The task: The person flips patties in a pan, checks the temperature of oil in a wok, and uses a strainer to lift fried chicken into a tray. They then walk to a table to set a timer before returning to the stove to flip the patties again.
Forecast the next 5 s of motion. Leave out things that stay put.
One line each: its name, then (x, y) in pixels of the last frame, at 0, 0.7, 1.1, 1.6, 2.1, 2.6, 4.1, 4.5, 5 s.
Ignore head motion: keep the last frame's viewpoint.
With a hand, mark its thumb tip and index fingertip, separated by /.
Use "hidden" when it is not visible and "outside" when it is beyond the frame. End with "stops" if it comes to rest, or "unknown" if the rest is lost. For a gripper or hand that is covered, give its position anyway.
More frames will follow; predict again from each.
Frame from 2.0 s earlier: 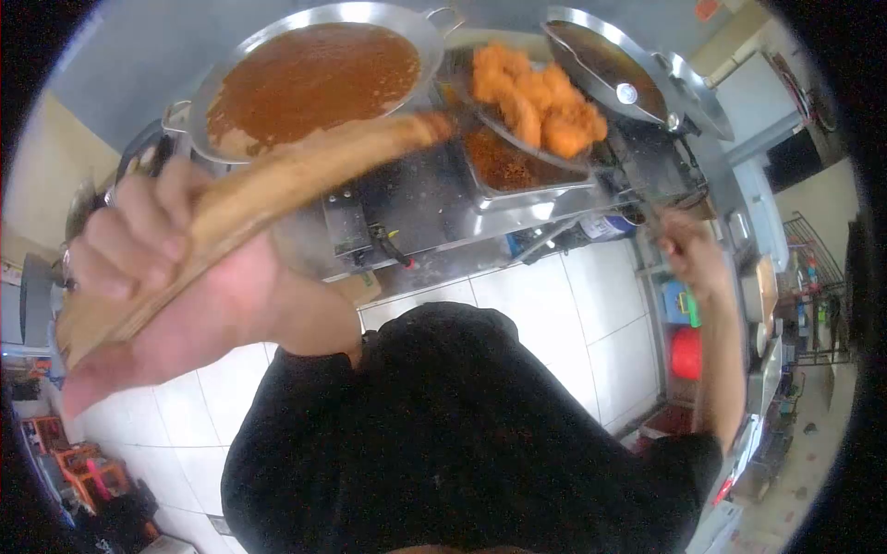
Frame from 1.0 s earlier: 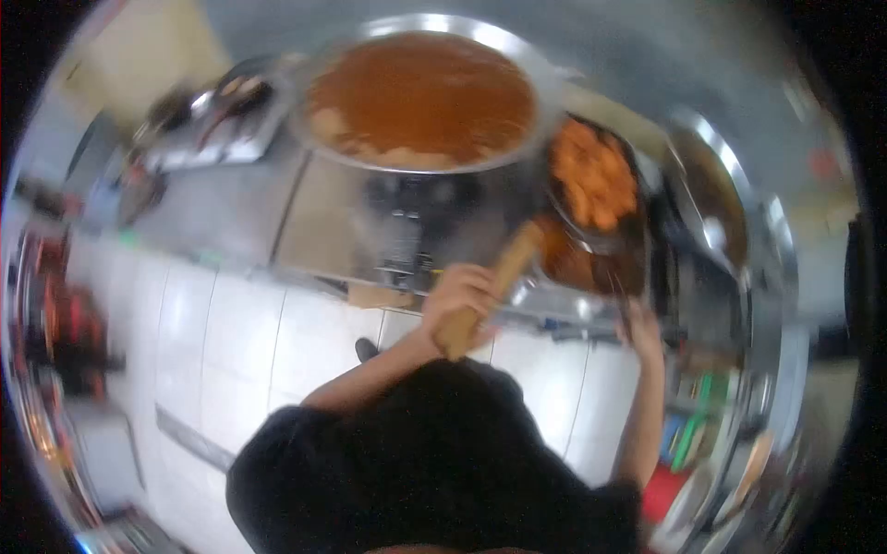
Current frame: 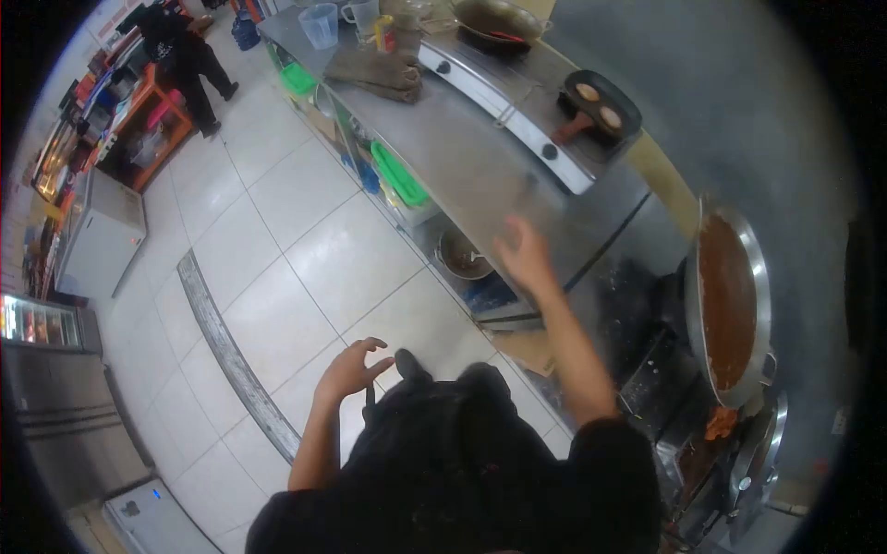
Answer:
slotted metal spatula: (518, 100) (524, 106) (615, 121) (611, 131) (614, 142) (616, 139) (618, 142) (620, 123) (593, 114)
left hand: (394, 358)/(383, 344) (318, 262)/(319, 265) (318, 160)/(323, 167) (314, 150)/(318, 156) (338, 161)/(340, 168) (462, 45)/(459, 55) outside (450, 133)/(447, 142) (413, 116)/(405, 123)
right hand: (500, 237)/(511, 219) (497, 102)/(509, 90) (586, 92)/(593, 91) (591, 96)/(595, 99) (597, 113)/(601, 116) (602, 113)/(606, 119) (604, 120)/(607, 122) (600, 87)/(602, 87) (581, 92)/(586, 89)

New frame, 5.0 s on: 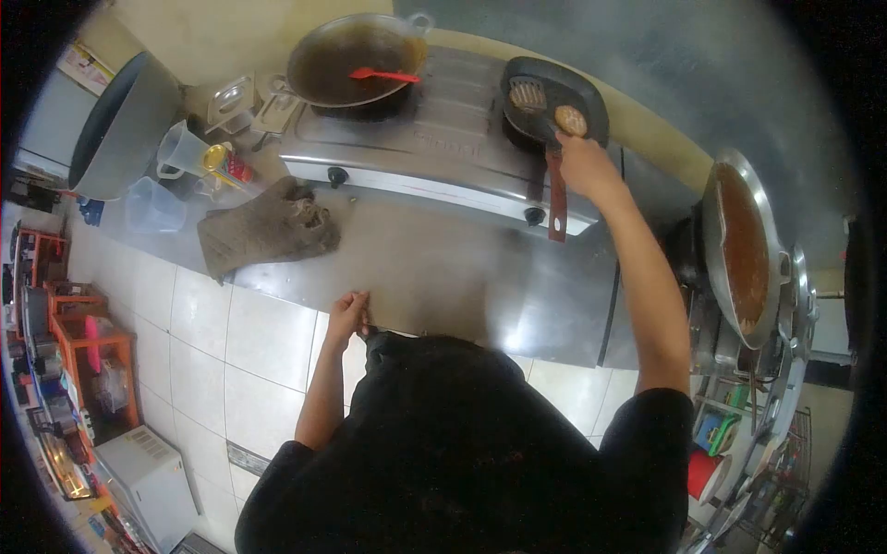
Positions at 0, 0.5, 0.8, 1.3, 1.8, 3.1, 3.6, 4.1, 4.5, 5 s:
slotted metal spatula: (543, 118) (540, 121) (540, 124) (545, 115) (548, 130) (595, 151) (606, 153) (596, 133) (607, 125) (616, 125)
round patty: (570, 120) (570, 120) (570, 120) (570, 120) (570, 120) (570, 120) (570, 120) (576, 100) (585, 89) (573, 115)
left hand: (365, 288)/(365, 302) (365, 287)/(366, 303) (366, 289)/(366, 305) (365, 290)/(365, 305) (366, 289)/(369, 303) (563, 206)/(571, 213) (569, 222)/(574, 233) (567, 219)/(573, 231) (568, 219)/(573, 232) (569, 231)/(570, 244)
right hand: (567, 152)/(562, 133) (557, 160)/(552, 141) (557, 158)/(554, 143) (577, 137)/(566, 127) (566, 160)/(564, 156) (619, 175)/(614, 167) (652, 151)/(650, 155) (614, 144)/(618, 151) (618, 150)/(625, 157) (646, 165)/(649, 154)

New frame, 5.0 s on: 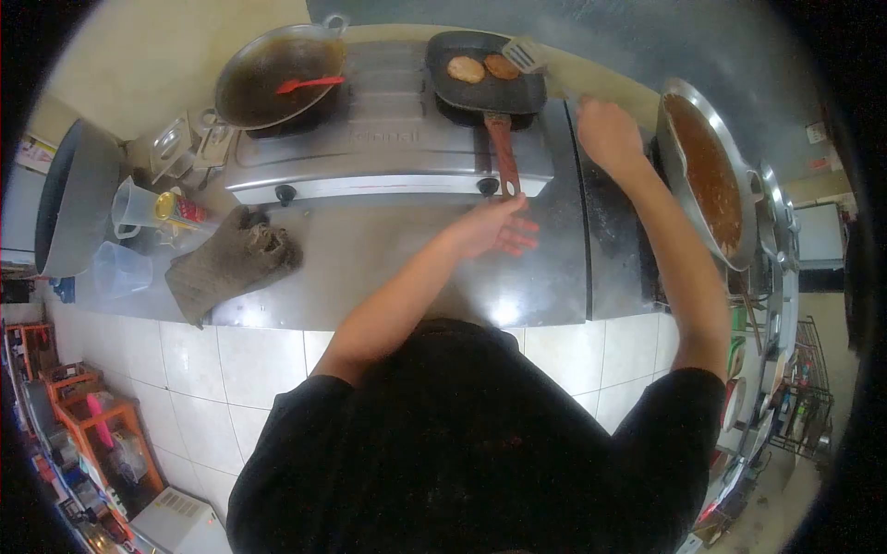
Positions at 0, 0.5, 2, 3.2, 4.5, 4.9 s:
slotted metal spatula: (549, 78) (532, 86) (523, 102) (523, 100) (511, 53) (486, 69)
round patty: (466, 69) (466, 69) (466, 69) (466, 69) (474, 32) (454, 66)
left hand: (523, 193)/(528, 207) (519, 184)/(521, 188) (519, 187)/(522, 191) (512, 184)/(522, 192) (509, 183)/(519, 192) (504, 188)/(513, 192)
right hand: (587, 111)/(589, 99) (563, 99)/(567, 101) (548, 128)/(549, 126) (545, 122)/(548, 124) (535, 82)/(540, 84) (527, 86)/(529, 85)

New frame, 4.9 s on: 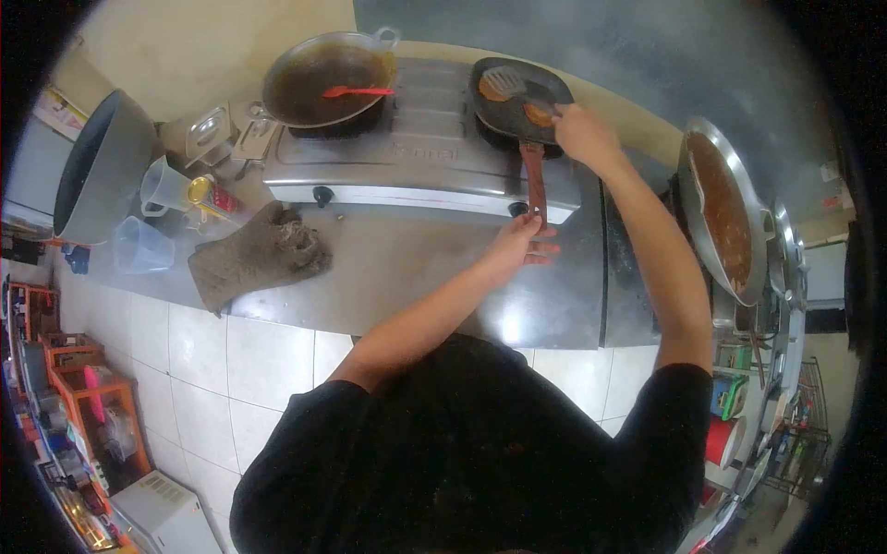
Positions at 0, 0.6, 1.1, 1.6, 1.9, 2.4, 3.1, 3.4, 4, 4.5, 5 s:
slotted metal spatula: (531, 98) (525, 119) (529, 112) (527, 107) (527, 107) (527, 111) (557, 100) (557, 128) (558, 133) stops
right hand: (567, 118)/(568, 118) (551, 144)/(550, 142) (551, 141)/(551, 141) (555, 137)/(553, 130) (554, 136)/(554, 131) (551, 136)/(553, 135) (583, 123)/(577, 117) (580, 158)/(580, 154) (573, 162)/(574, 161) (584, 163)/(583, 158) (580, 171)/(576, 159)

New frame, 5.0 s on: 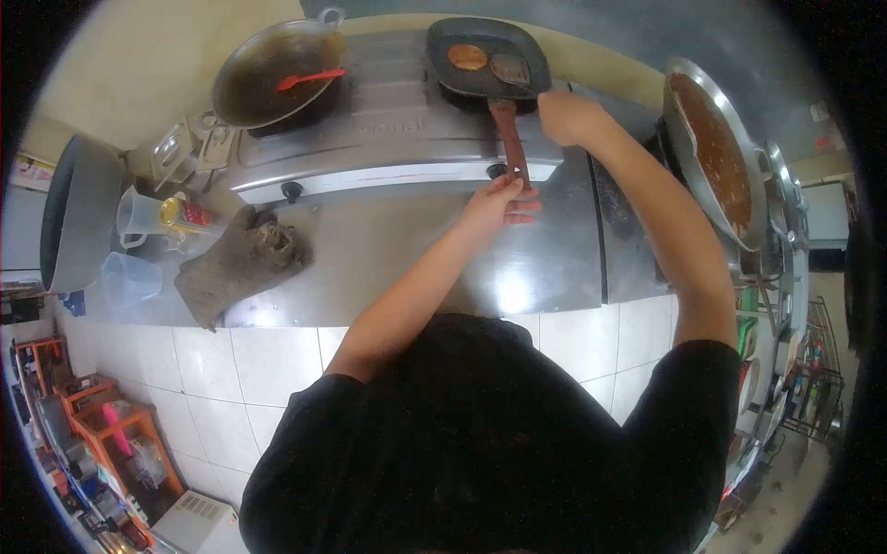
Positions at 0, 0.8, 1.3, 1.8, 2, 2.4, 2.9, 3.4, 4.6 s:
slotted metal spatula: (529, 89) (488, 76) (492, 69) (502, 71) (475, 108) (395, 145) (377, 142) stops
left hand: (521, 176)/(528, 178) (518, 175)/(525, 177) (519, 178)/(526, 180) (514, 178)/(521, 181) (509, 194)/(517, 197) (484, 256)/(489, 256) (471, 257)/(476, 256) (444, 246)/(455, 246) (447, 259)/(457, 260)
right hand: (555, 123)/(550, 111) (512, 101)/(513, 98) (517, 99)/(521, 99) (538, 103)/(535, 84) (505, 159)/(506, 128) (421, 191)/(428, 176) (406, 210)/(403, 194) (529, 186)/(499, 185) (522, 182)/(500, 184)

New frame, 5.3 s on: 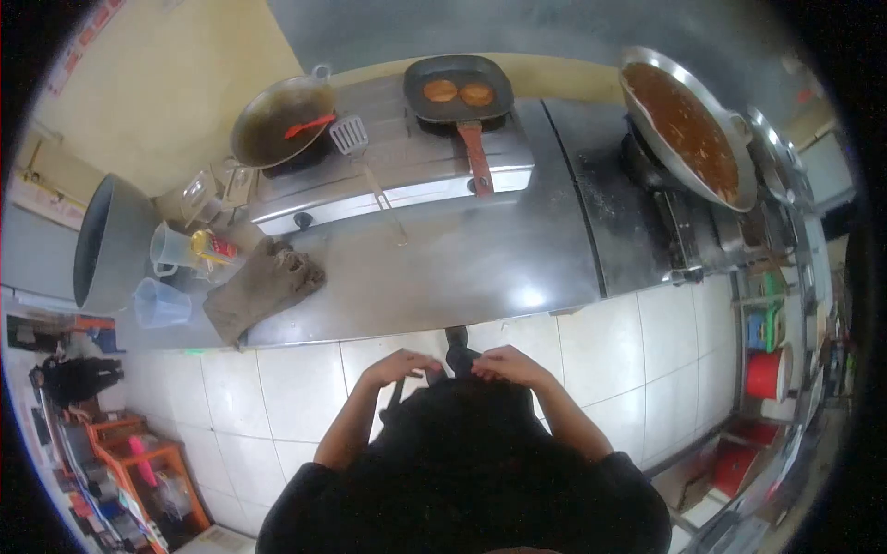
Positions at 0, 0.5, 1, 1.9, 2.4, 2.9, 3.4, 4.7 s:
left hand: (429, 365)/(438, 359) (438, 415)/(440, 417) (508, 398)/(507, 388) (667, 331)/(656, 338) (693, 341)/(685, 341) (744, 378)/(739, 377) (756, 390)/(751, 388) (750, 505)/(746, 514)
right hand: (477, 367)/(474, 366) (541, 453)/(545, 459) (601, 465)/(599, 459) (708, 399)/(694, 414) (707, 420)/(697, 428) (728, 470)/(725, 472) (753, 495)/(751, 503) (752, 499)/(749, 509)

